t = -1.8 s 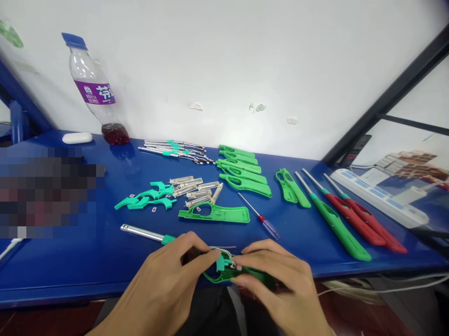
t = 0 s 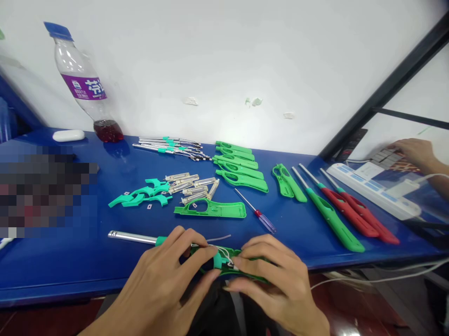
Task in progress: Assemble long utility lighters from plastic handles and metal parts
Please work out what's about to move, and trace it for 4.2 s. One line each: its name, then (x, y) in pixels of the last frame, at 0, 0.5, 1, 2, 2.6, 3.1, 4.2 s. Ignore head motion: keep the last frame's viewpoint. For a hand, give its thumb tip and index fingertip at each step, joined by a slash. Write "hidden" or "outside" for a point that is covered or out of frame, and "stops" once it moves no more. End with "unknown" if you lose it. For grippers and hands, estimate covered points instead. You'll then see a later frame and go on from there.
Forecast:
open green lighter body with metal tube: (220, 259) (220, 252) (217, 253) stops
green plastic handle half: (213, 209) (213, 209) (213, 209) (210, 208) (209, 206) (208, 212) (209, 217)
left hand: (209, 264)/(222, 260) (209, 265)/(219, 250) (177, 245)/(199, 240) (168, 233)/(181, 222) (165, 218)/(173, 192) unknown
right hand: (229, 281)/(233, 269) (236, 259)/(231, 255) (238, 254)/(238, 231) (230, 204)/(229, 194) (224, 206)/(231, 207) (223, 209)/(222, 214) (220, 193)/(219, 200)

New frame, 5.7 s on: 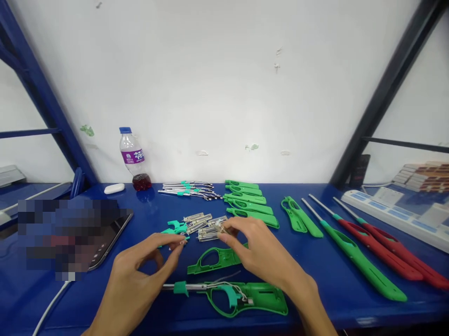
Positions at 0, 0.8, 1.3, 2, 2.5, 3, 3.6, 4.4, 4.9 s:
clear lighter fuel tank: (223, 230) (192, 262) (198, 239) (214, 231) (215, 233) (206, 241) (188, 269) (181, 272) (179, 274)
tiny metal clip: (183, 242) (177, 256) (175, 235) hidden hidden hidden (171, 265) (170, 268) (170, 268)
left hand: (183, 246)/(185, 241) (170, 251)/(179, 260) (174, 234)/(177, 235) outside unknown
right hand: (219, 234)/(223, 243) (191, 276)/(190, 284) (197, 248)/(198, 264) (211, 241)/(215, 250) (212, 242)/(218, 253) (204, 251)/(211, 265) (184, 285)/(182, 299) (176, 287)/(172, 310) (172, 292)/(167, 310)

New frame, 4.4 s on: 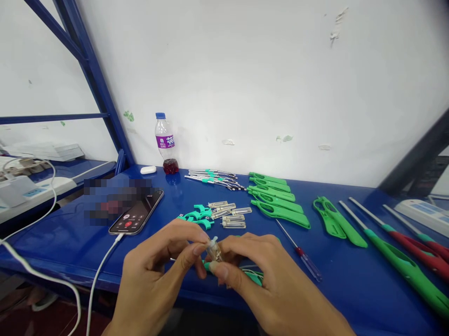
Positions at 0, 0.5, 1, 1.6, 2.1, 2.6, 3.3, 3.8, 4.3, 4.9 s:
open green lighter body with metal tube: (251, 276) (251, 276) (251, 276) (251, 276) (251, 276) (267, 282) (251, 273) stops
clear lighter fuel tank: (215, 250) (212, 252) (211, 253) (208, 252) (295, 230) (298, 276) (266, 258) (269, 268) (268, 261) (267, 260)
left hand: (202, 241)/(210, 250) (196, 244)/(206, 248) (190, 244)/(201, 254) (187, 245)/(200, 249) (244, 265)/(256, 261) (245, 264)/(252, 260) (228, 252)/(235, 248) (235, 250)/(244, 249) (240, 255)/(252, 259) (241, 255)/(253, 256)
right hand: (210, 263)/(207, 283) (207, 266)/(201, 281) (207, 268)/(202, 278) (205, 268)/(199, 274) (296, 237)/(290, 242) (303, 286)/(309, 304) (268, 265)/(276, 283) (272, 274)/(275, 276) (268, 266)/(268, 272) (270, 265)/(270, 271)

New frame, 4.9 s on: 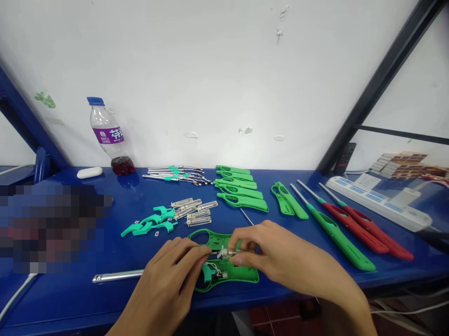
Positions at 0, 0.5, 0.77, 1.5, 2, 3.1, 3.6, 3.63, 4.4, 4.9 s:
left hand: (202, 256)/(215, 253) (201, 256)/(215, 255) (203, 258)/(215, 257) (204, 260)/(218, 262) (205, 260)/(217, 262) (202, 257)/(214, 261) (202, 256)/(212, 260) (202, 256)/(212, 260) (200, 260)/(213, 260) (203, 264)/(211, 242)
right hand: (231, 258)/(232, 264) (231, 259)/(231, 263) (232, 261)/(231, 265) (226, 268)/(231, 275) (224, 267)/(227, 274) (229, 265)/(236, 264) (227, 263)/(233, 267) (227, 263)/(233, 267) (221, 264)/(227, 271) (224, 258)/(227, 262)

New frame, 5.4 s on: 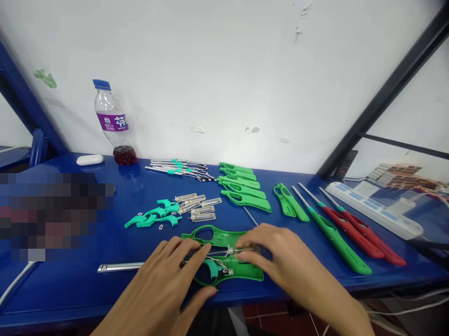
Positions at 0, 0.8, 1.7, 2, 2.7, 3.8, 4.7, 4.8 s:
clear lighter fuel tank: (240, 250) (237, 257) (239, 257) (239, 257) (238, 259) (236, 261) (239, 258) (239, 257)
left hand: (213, 281)/(213, 249) (205, 273)/(210, 261) (206, 270)/(210, 263) (208, 268)/(213, 266) (211, 268)/(212, 260) (204, 272)/(213, 265) (205, 270)/(212, 273) (206, 270)/(213, 273)
right hand: (236, 252)/(235, 252) (240, 259)/(233, 256) (240, 258)/(233, 256) (241, 258)/(234, 257) (247, 254)/(234, 256) (248, 257)/(234, 257) (243, 259)/(236, 257) (243, 257)/(236, 256)

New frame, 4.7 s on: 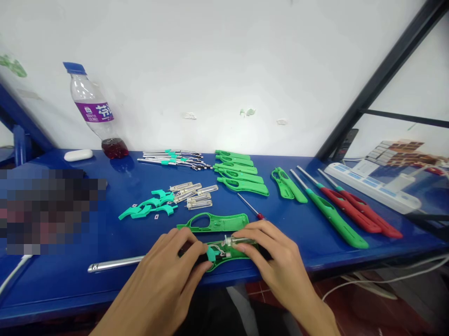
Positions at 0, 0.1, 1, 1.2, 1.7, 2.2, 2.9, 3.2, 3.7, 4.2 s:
left hand: (202, 254)/(209, 256) (202, 253)/(210, 256) (201, 255)/(210, 255) (200, 253)/(210, 254) (200, 255)/(212, 254) (199, 254)/(212, 255) (197, 256)/(215, 248) (196, 256)/(215, 246) (199, 253)/(216, 234) (164, 231)/(188, 212)
right hand: (240, 241)/(232, 240) (240, 240)/(233, 239) (242, 242)/(231, 238) (244, 239)/(233, 238) (243, 243)/(231, 239) (242, 244)/(228, 239) (241, 246)/(227, 235) (258, 230)/(241, 227) (233, 224)/(221, 217) (238, 223)/(222, 214)

